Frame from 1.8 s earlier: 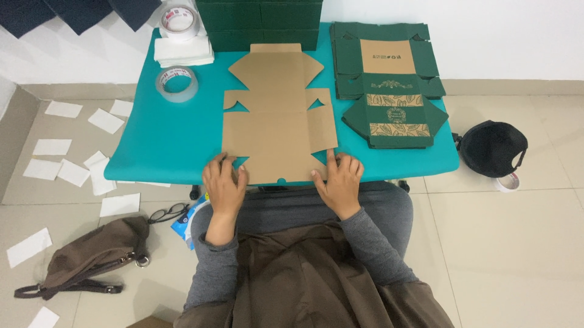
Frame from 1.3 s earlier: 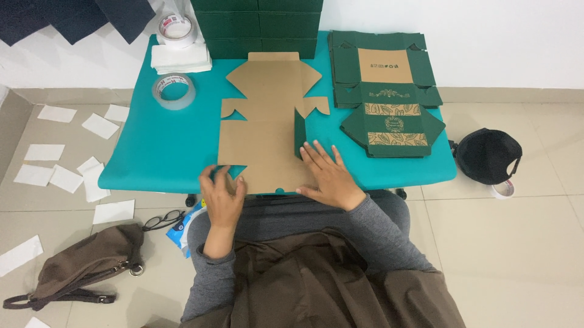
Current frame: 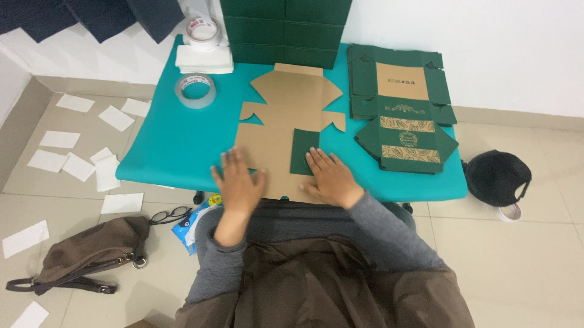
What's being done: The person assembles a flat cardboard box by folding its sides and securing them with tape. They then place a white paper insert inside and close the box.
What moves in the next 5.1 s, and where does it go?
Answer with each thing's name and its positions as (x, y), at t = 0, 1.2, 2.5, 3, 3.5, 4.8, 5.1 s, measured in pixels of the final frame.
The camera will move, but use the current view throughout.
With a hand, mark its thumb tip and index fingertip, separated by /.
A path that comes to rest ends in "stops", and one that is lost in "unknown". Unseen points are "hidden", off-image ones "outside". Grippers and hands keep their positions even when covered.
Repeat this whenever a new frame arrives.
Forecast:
green and brown cardboard box: (289, 133) (291, 133) (297, 131) (296, 133) (296, 124) stops
left hand: (263, 171)/(240, 149) (264, 184)/(259, 161) (292, 165)/(284, 140) (281, 202)/(280, 161) (266, 161)/(265, 160) (265, 150)/(258, 144) (296, 187)/(298, 167)
right hand: (302, 187)/(308, 157) (298, 206)/(299, 164) (293, 208)/(289, 165) (316, 200)/(310, 177) (323, 162)/(317, 159) (340, 152)/(344, 149) (335, 163)/(327, 148)

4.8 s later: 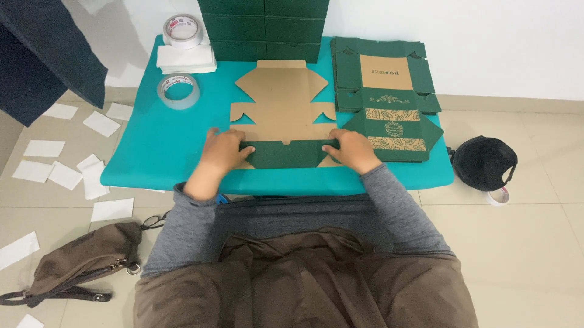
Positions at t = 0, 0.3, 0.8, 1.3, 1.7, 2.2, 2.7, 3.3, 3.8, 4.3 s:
green and brown cardboard box: (283, 117) (281, 116) (282, 115) (282, 114) (281, 117) (284, 129) stops
left hand: (251, 148)/(244, 142) (284, 183)/(284, 163) (276, 182)/(273, 161) (265, 168)/(260, 150) (289, 163)/(290, 155) (292, 197)/(303, 182) (289, 195)/(298, 170) (250, 211)/(244, 203) (285, 208)/(285, 179) (290, 195)/(282, 162)
right hand: (325, 146)/(330, 142) (321, 157)/(312, 143) (282, 187)/(292, 161) (320, 159)/(324, 140) (323, 160)/(326, 148) (326, 194)/(357, 176) (296, 203)/(297, 180) (294, 196)/(297, 168) stops

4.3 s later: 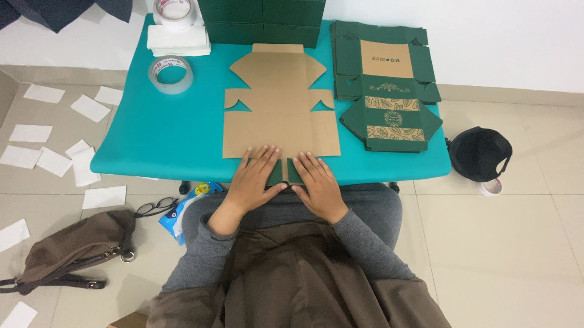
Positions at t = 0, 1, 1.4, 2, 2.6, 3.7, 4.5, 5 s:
green and brown cardboard box: (280, 117) (282, 120) (283, 118) (284, 115) (284, 116) (282, 105) stops
left hand: (287, 185)/(279, 152) (236, 168)/(221, 141) (235, 157)/(213, 137) (247, 151)/(228, 124) (255, 182)/(255, 127) (281, 142)/(282, 115) (310, 127)/(306, 112) (313, 127)/(309, 114)
right hand: (292, 186)/(293, 159) (328, 174)/(346, 146) (329, 164)/(341, 139) (329, 151)/(337, 131) (315, 192)/(304, 142) (311, 148)/(309, 133) (330, 140)/(324, 141) (326, 151)/(321, 149)

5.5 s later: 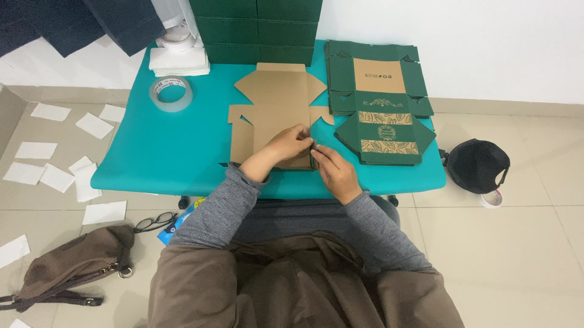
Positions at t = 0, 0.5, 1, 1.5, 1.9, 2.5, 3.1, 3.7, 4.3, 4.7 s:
left hand: (311, 140)/(308, 136) (311, 139)/(309, 147) (312, 141)/(308, 149) (314, 139)/(312, 149) (215, 140)/(215, 133) (240, 168)/(226, 150) (236, 158)/(243, 159) (248, 159)/(257, 160) (250, 158)/(258, 154) (250, 156)/(256, 141)
right hand: (319, 158)/(311, 151) (322, 160)/(312, 145) (322, 156)/(325, 142) (320, 147)/(322, 134) (315, 145)/(320, 141) (242, 141)/(234, 141) (262, 151)/(255, 131) (259, 149)/(250, 131) (260, 149)/(249, 132) (255, 147)/(250, 140)

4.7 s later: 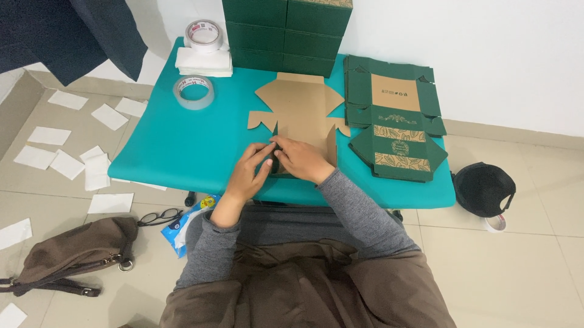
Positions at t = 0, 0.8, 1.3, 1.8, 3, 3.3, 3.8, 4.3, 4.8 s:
green and brown cardboard box: (301, 127) (301, 125) (303, 125) (304, 131) (293, 133) stops
left hand: (270, 158)/(276, 144) (279, 159)/(272, 133) (278, 159)/(274, 134) (267, 123)/(263, 114) (258, 117)/(270, 126) (266, 127)/(275, 132) (265, 120)/(274, 120) (265, 99)/(270, 104) (254, 124)/(249, 113)
right hand: (276, 149)/(270, 143) (307, 169)/(317, 142) (325, 158)/(327, 137) (336, 127)/(337, 117) (327, 122)/(313, 129) (320, 134)/(308, 134) (321, 132)/(309, 129) (321, 103)/(310, 114) (326, 127)/(330, 119)

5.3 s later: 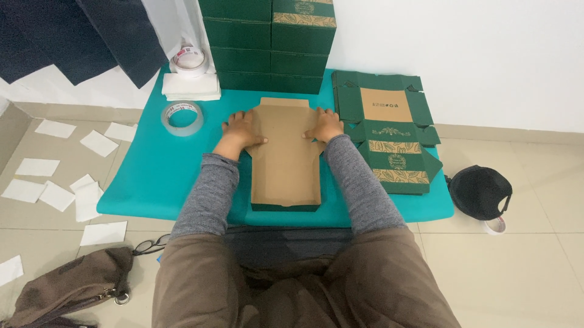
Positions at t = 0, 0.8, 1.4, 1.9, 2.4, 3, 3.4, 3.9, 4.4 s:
green and brown cardboard box: (285, 154) (285, 164) (284, 176) (284, 180) (285, 178) (284, 171) (285, 156) (285, 162) (285, 145)
left hand: (265, 140)/(250, 111) (249, 135)/(252, 125) (225, 138)/(250, 139) (279, 145)/(277, 147) (275, 141)/(273, 135) (235, 107)/(251, 119) (253, 141)/(243, 130) (255, 149)/(247, 147) (256, 126)/(249, 129)
right hand: (303, 136)/(319, 108) (322, 136)/(318, 128) (327, 119)/(310, 143) (282, 146)/(282, 145) (306, 144)/(303, 145) (310, 139)/(308, 127) (320, 125)/(334, 111) (316, 147)/(323, 146) (320, 131)/(320, 130)

